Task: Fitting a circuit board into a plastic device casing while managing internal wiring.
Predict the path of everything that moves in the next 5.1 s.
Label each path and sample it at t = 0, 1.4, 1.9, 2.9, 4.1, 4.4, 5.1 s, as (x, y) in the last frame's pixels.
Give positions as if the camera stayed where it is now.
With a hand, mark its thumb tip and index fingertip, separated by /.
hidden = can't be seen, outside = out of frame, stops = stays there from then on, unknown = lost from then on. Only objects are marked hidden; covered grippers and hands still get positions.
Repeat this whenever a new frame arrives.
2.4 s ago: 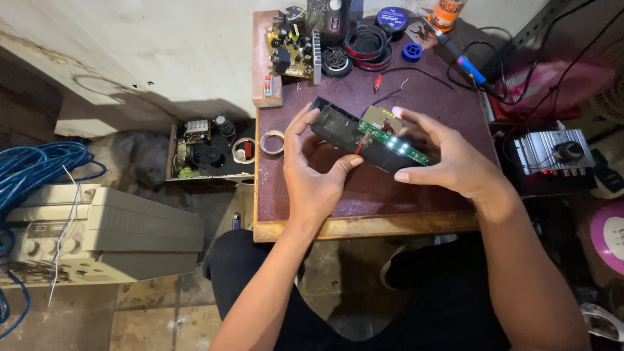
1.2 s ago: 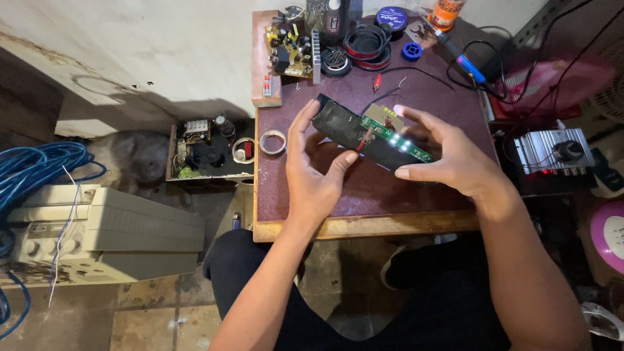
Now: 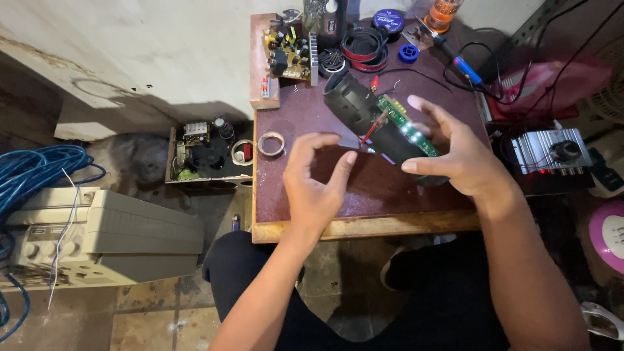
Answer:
black plastic speaker casing with circuit boards: (382, 128) (376, 132) (376, 137) (378, 143) (380, 144) stops
left hand: (355, 153)/(339, 138) (361, 154)/(359, 152) (367, 152)/(309, 95) (361, 154)/(313, 100) (365, 154)/(315, 100) (368, 155)/(315, 100) (360, 152)/(313, 99)
right hand: (402, 173)/(408, 99) (401, 176)/(401, 99) (402, 182)/(402, 103) (405, 176)/(404, 108) (407, 175)/(404, 109) (407, 174)/(402, 109) (402, 175)/(397, 111)

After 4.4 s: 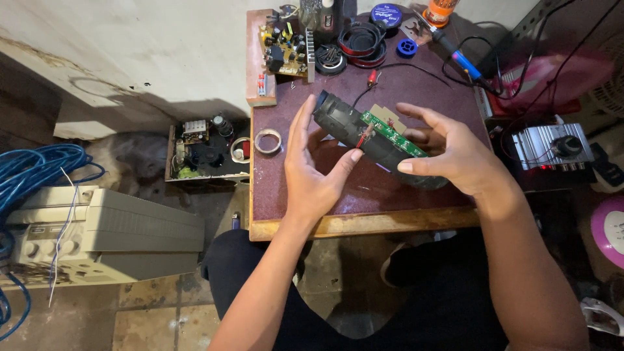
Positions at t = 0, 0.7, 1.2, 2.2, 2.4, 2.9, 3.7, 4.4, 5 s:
black plastic speaker casing with circuit boards: (376, 140) (379, 138) (409, 99) (373, 115) (364, 128) (356, 133) (363, 121) (487, 88) (496, 83)
left hand: (364, 152)/(309, 96) (357, 148)/(308, 96) (365, 158)/(357, 125) (321, 148)/(335, 121) (335, 155)/(349, 130) (328, 153)/(348, 138) (335, 162)/(344, 120) (394, 109)/(401, 92) (415, 123)/(423, 99)
right hand: (404, 171)/(399, 105) (398, 171)/(394, 107) (446, 130)/(406, 124) (382, 168)/(433, 87) (372, 175)/(423, 95) (370, 176)/(404, 108) (383, 175)/(408, 100) (529, 132)/(448, 93) (538, 129)/(470, 82)

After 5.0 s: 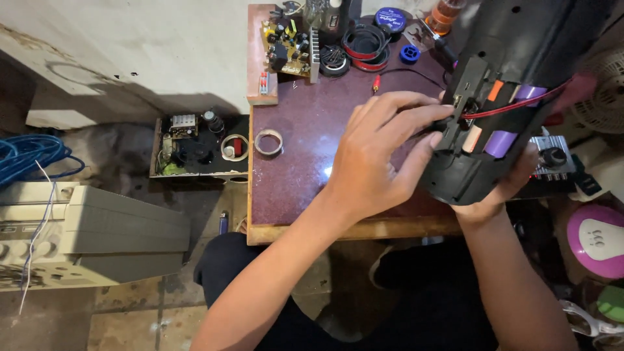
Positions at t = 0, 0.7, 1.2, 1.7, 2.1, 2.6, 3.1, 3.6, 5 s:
black plastic speaker casing with circuit boards: (507, 98) (498, 102) (487, 102) (459, 107) (450, 110) (449, 112) (443, 116) (430, 110) (401, 101)
left hand: (435, 135)/(446, 112) (437, 135)/(453, 115) (437, 132)/(441, 113) (413, 126)/(411, 123) (402, 122)/(401, 118) (407, 127)/(401, 122) (396, 127)/(402, 126) (389, 126)/(398, 116) (373, 132)/(377, 108)
right hand: (545, 145)/(481, 95) (526, 151)/(473, 107) (521, 154)/(467, 98) (490, 154)/(440, 117) (480, 156)/(423, 115) (486, 155)/(436, 127) (477, 156)/(427, 116) (457, 149)/(418, 133) (398, 164)/(465, 99)

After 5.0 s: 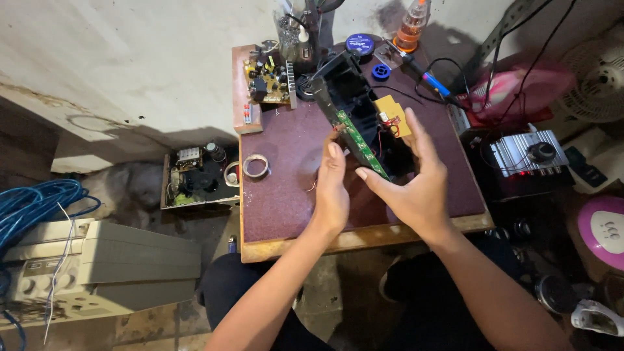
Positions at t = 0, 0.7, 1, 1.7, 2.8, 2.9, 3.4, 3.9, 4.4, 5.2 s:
black plastic speaker casing with circuit boards: (359, 117) (362, 119) (363, 121) (362, 121) (363, 122) (361, 122) (351, 126) (356, 126) (348, 126) (335, 127)
left hand: (338, 146)/(343, 125) (360, 150)/(350, 122) (362, 150)/(348, 122) (365, 152)/(349, 124) (367, 154)/(350, 124) (366, 156)/(348, 125) (365, 154)/(345, 124) (353, 144)/(341, 120) (325, 130)/(327, 120) (308, 120)/(344, 124)
right hand: (364, 173)/(411, 109) (367, 167)/(408, 107) (377, 161)/(405, 106) (382, 160)/(406, 110) (384, 161)/(408, 109) (385, 160)/(409, 110) (382, 162)/(408, 108) (371, 174)/(397, 111) (373, 186)/(388, 120) (401, 168)/(420, 114)

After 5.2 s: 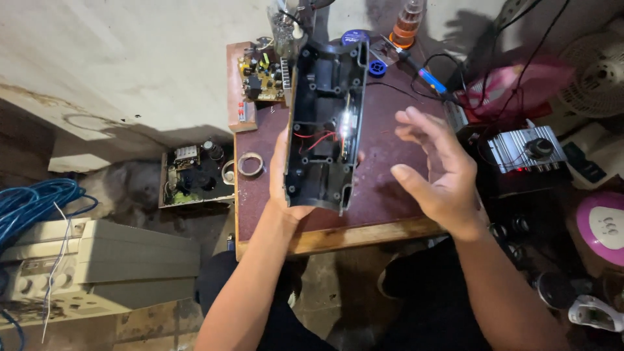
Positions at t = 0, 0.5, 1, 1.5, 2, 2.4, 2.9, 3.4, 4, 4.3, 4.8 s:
black plastic speaker casing with circuit boards: (326, 125) (358, 149) (364, 153) (363, 154) (363, 156) (362, 150) (367, 140) stops
left hand: (299, 118)/(336, 122) (330, 145)/(367, 158) (332, 149)/(353, 150) (333, 151)/(354, 151) (331, 149)/(351, 150) (327, 144)/(353, 145) (326, 174)/(324, 148) (325, 143)/(355, 120) (323, 144)/(354, 123) (322, 143)/(352, 122) (324, 143)/(352, 129)
right hand: (392, 166)/(411, 112) (372, 191)/(411, 121) (363, 201)/(405, 124) (361, 202)/(403, 126) (356, 209)/(395, 139) (359, 207)/(395, 136) (373, 202)/(399, 128) (376, 193)/(398, 126) stops

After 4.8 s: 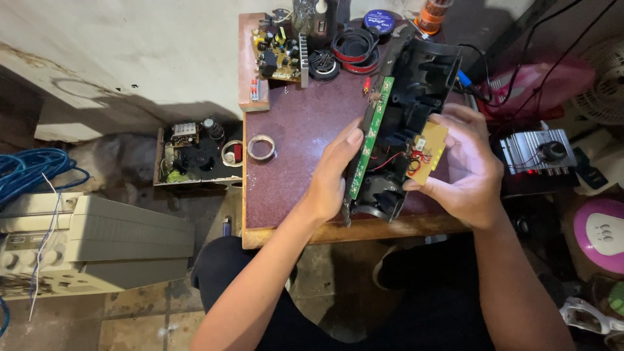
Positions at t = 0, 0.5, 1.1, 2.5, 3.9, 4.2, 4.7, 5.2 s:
black plastic speaker casing with circuit boards: (401, 129) (389, 132) (392, 144) (389, 139) (356, 103) (359, 102) (374, 100) (380, 97)
left hand: (358, 133)/(388, 119) (350, 130)/(375, 110) (362, 131)/(397, 134) (352, 140)/(370, 127) (347, 125)/(339, 93) (411, 176)/(351, 95) (418, 170)/(342, 96) (348, 126)/(301, 89)
right hand: (406, 188)/(437, 119) (407, 207)/(449, 120) (391, 214)/(453, 129) (411, 205)/(450, 121) (361, 186)/(398, 122) (363, 185)/(398, 121) (394, 168)/(409, 113) (422, 161)/(413, 107)

